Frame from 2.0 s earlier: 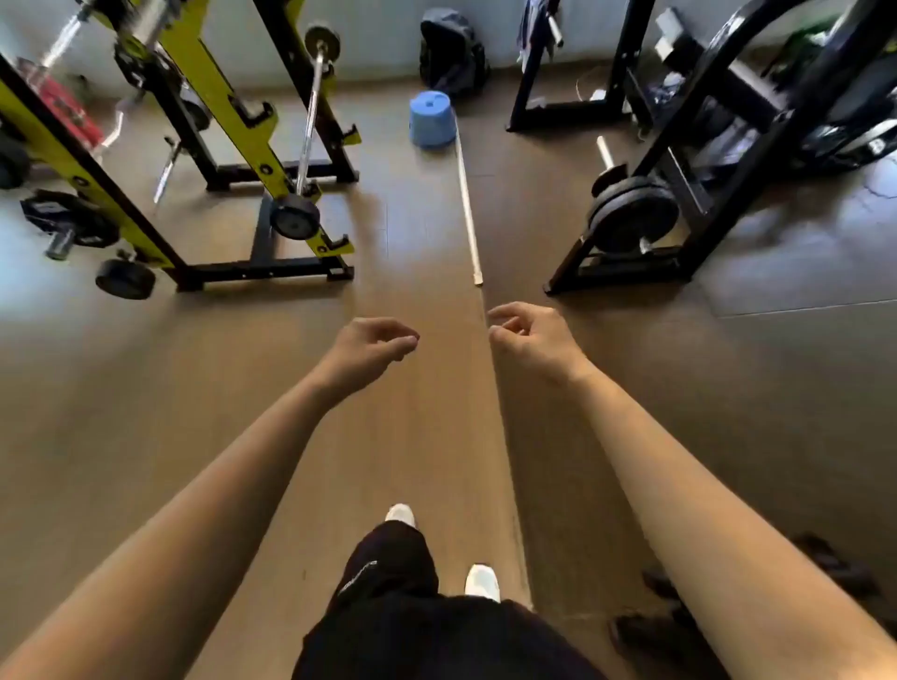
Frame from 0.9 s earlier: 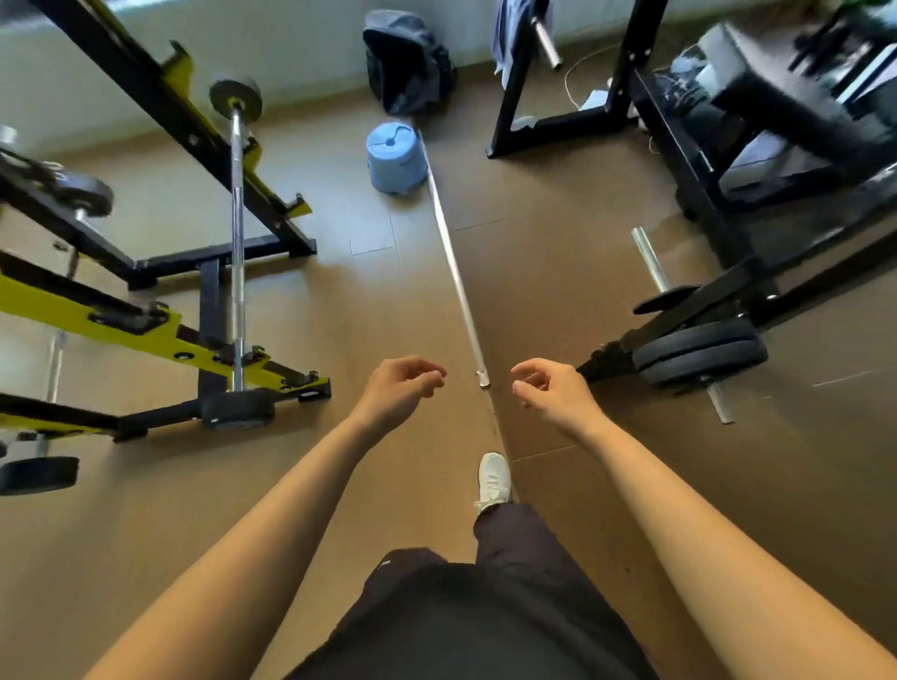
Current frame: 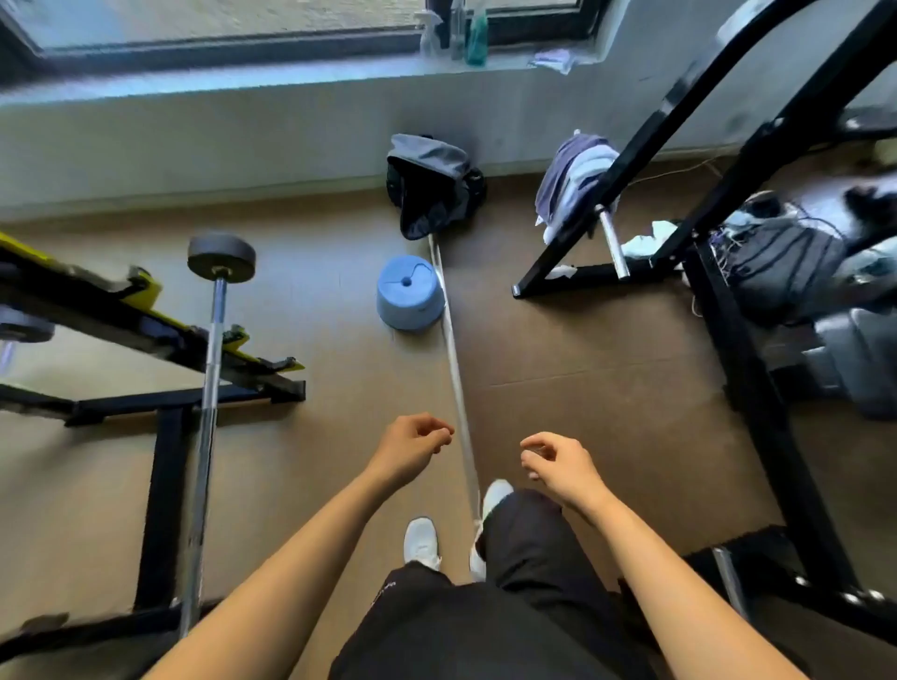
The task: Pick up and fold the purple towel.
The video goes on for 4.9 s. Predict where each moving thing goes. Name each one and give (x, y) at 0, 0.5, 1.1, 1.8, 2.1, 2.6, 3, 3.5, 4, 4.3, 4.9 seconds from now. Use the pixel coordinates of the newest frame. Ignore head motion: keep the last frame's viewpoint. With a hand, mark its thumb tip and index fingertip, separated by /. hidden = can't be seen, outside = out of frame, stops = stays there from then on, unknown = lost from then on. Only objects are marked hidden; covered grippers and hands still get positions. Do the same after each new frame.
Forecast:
purple towel: (563, 168) (563, 168) (563, 168) (577, 153) (574, 131) (544, 56) (501, 54) (483, 70) (461, 65) (452, 61) (445, 33)
left hand: (445, 434)/(452, 436) (493, 234)/(500, 235) (547, 143)/(550, 147) (560, 130)/(562, 129) (578, 82)/(574, 79) outside outside (402, 52)/(408, 56) (408, 25)/(412, 29) (453, 4)/(452, 8) outside
right hand: (526, 462)/(521, 455) (544, 239)/(540, 239) (576, 134)/(581, 137) (591, 142)/(592, 137) (608, 106)/(603, 99) (607, 36)/(599, 39) (592, 12)/(583, 21) outside/(565, 6) outside/(511, 5) (467, 4)/(462, 6) outside

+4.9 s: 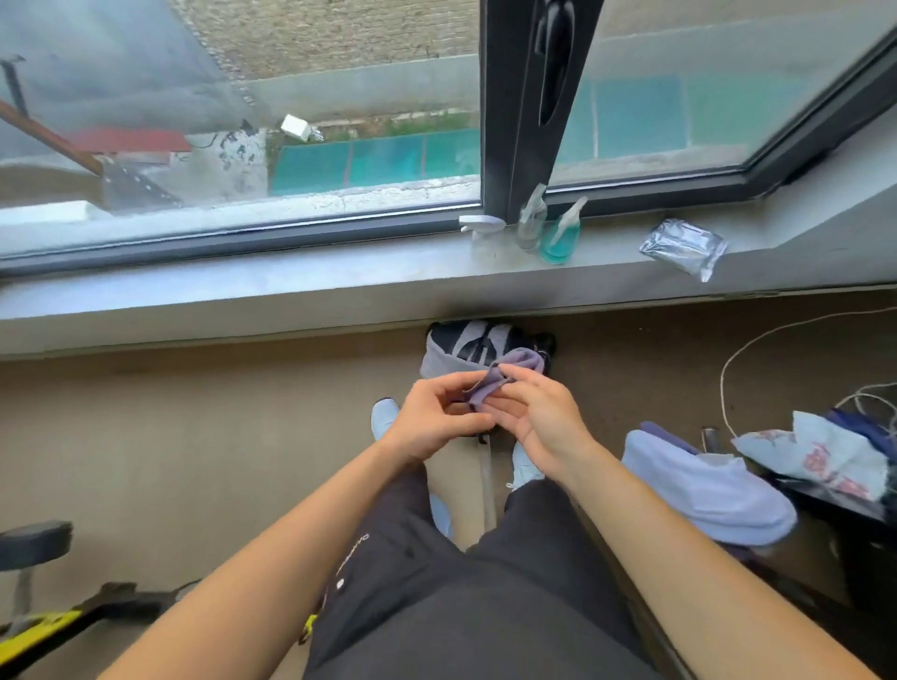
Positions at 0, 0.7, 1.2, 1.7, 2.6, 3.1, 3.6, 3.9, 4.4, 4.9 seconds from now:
purple towel: (498, 379) (358, 450) (431, 481) (457, 471) (519, 444) (489, 406) (469, 411) (461, 422) (453, 434) (469, 401)
left hand: (491, 417)/(493, 378) (362, 424)/(374, 425) (391, 436)/(405, 436) (399, 421)/(410, 421) (458, 408)/(462, 410) (454, 362)/(456, 361) (434, 350)/(435, 350) (430, 363)/(432, 363) (419, 364)/(422, 364) (414, 352)/(417, 355)
right hand: (505, 386)/(498, 365) (391, 496)/(387, 486) (469, 562)/(474, 555) (516, 515)/(518, 512) (569, 461)/(576, 466) (545, 403)/(544, 401) (512, 431)/(499, 429) (497, 460)/(502, 458) (481, 461)/(485, 472) (514, 415)/(521, 411)

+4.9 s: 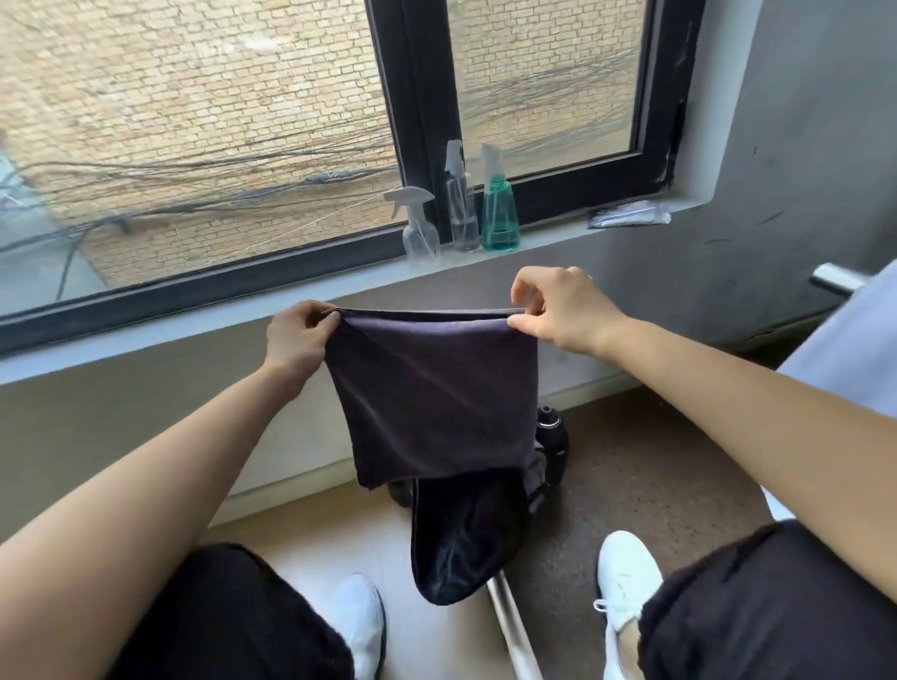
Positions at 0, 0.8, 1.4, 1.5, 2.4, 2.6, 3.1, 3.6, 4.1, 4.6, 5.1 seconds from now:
purple towel: (437, 393) (427, 393) (456, 396) (464, 410) (478, 406) (478, 396) (435, 413) (485, 354) (490, 344) (475, 369) (481, 378)
left hand: (334, 314)/(339, 315) (330, 315)/(333, 316) (401, 323)/(402, 329) (423, 329)/(423, 338) (436, 409)/(446, 366) (430, 361)/(429, 363) (434, 329)/(436, 328) (445, 427)/(448, 420) (398, 326)/(406, 336) (449, 320)/(445, 327) (418, 310)/(429, 319)
right hand: (508, 324)/(517, 311) (506, 329)/(513, 326) (468, 294)/(471, 302) (454, 314)/(451, 320) (475, 319)/(464, 312) (490, 317)/(479, 311) (439, 336)/(447, 338) (527, 246)/(530, 267) (596, 287)/(606, 310) (479, 301)/(487, 325) (467, 336)/(474, 331)

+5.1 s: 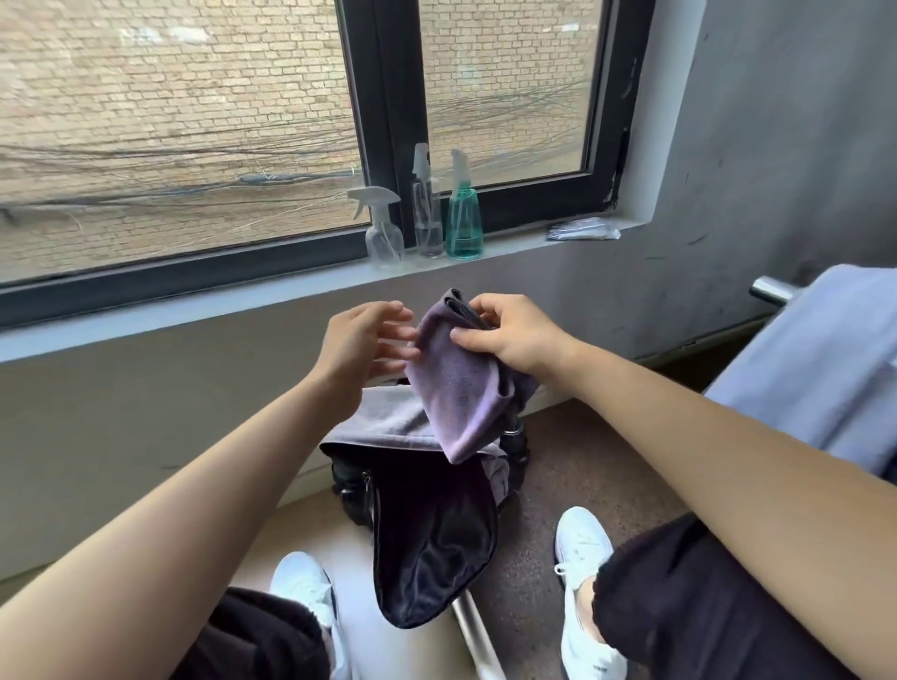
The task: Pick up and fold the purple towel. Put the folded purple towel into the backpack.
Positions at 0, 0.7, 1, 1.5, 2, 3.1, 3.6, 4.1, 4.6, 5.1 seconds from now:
purple towel: (465, 379) (454, 357) (461, 365) (445, 415) (456, 517) (430, 403) hidden hidden hidden hidden
gray and black backpack: (425, 480) (425, 480) (425, 480) (425, 480) (425, 480) (420, 406) (421, 409) (421, 407) (423, 419) (423, 405)
left hand: (400, 308)/(411, 317) (437, 349)/(412, 340) (448, 391)/(451, 344) (445, 421)/(437, 336) (434, 507)/(427, 472) (407, 435)/(432, 416) (435, 427)/(440, 437) (470, 489)/(446, 457) (465, 460)/(449, 437) (641, 423)/(646, 419)
right hand: (451, 336)/(457, 330) (485, 320)/(483, 325) (484, 328)/(486, 337) (452, 432)/(443, 410) (461, 496)/(454, 496) (475, 385)/(451, 333) (470, 379)/(448, 334) (466, 384)/(443, 342) (480, 406)/(463, 364) (690, 402)/(716, 391)

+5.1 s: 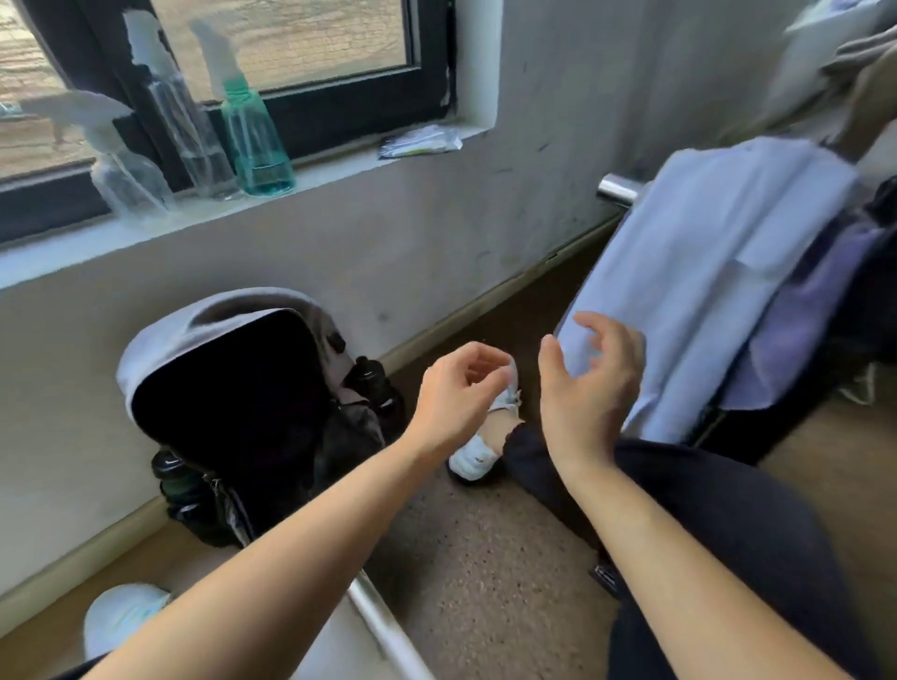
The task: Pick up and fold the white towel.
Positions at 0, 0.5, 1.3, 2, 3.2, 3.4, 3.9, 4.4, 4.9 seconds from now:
white towel: (680, 259) (686, 255) (528, 336) (336, 535) (269, 590) (293, 569) (330, 518) (337, 589) (335, 513)
left hand: (507, 371)/(512, 366) (577, 315)/(571, 334) (395, 339)/(391, 338) (295, 499)/(295, 463) (314, 465)/(322, 472) (254, 468)/(274, 473) (278, 476)/(279, 500) (325, 499)/(308, 520) (313, 464)/(300, 494)
right hand: (553, 340)/(578, 321) (625, 328)/(625, 335) (595, 284)/(601, 287) (423, 417)/(417, 427) (340, 502)/(342, 500) (346, 468)/(382, 488) (418, 424)/(424, 415) (366, 454)/(369, 465) (413, 423)/(423, 385)

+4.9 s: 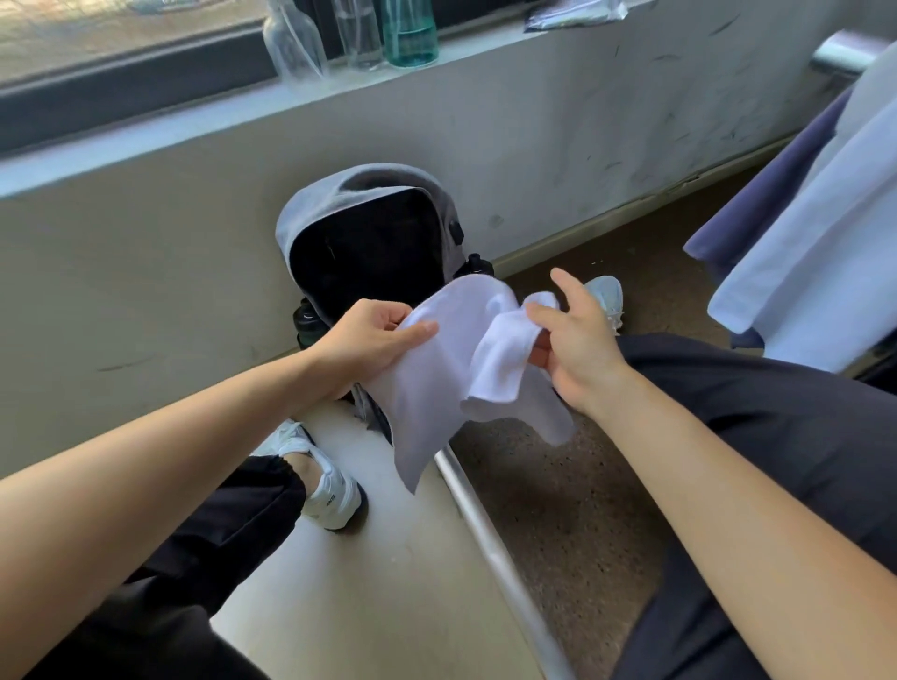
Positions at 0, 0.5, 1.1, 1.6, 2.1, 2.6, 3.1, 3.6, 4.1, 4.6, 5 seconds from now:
white towel: (462, 358) (466, 381) (488, 408) (461, 400) (447, 431) (511, 407) (491, 397) (500, 380) (494, 352) (454, 354) (429, 316)
left hand: (437, 323)/(422, 347) (441, 340)/(458, 328) (463, 341)/(482, 340) (424, 342)/(433, 334) (446, 353)/(434, 339) (457, 383)/(460, 362) (475, 395)/(471, 388) (443, 410)/(429, 409) (394, 354)/(371, 361) (375, 282)/(315, 298) (320, 251)/(316, 231)
right hand: (531, 305)/(544, 273) (465, 361)/(468, 318) (475, 317)/(510, 349) (477, 366)/(496, 363) (442, 366)/(434, 355) (480, 325)/(471, 331) (494, 301)/(485, 303) (527, 276)/(518, 276) (587, 279)/(580, 282) (578, 281)/(572, 290) (559, 276)/(553, 278)

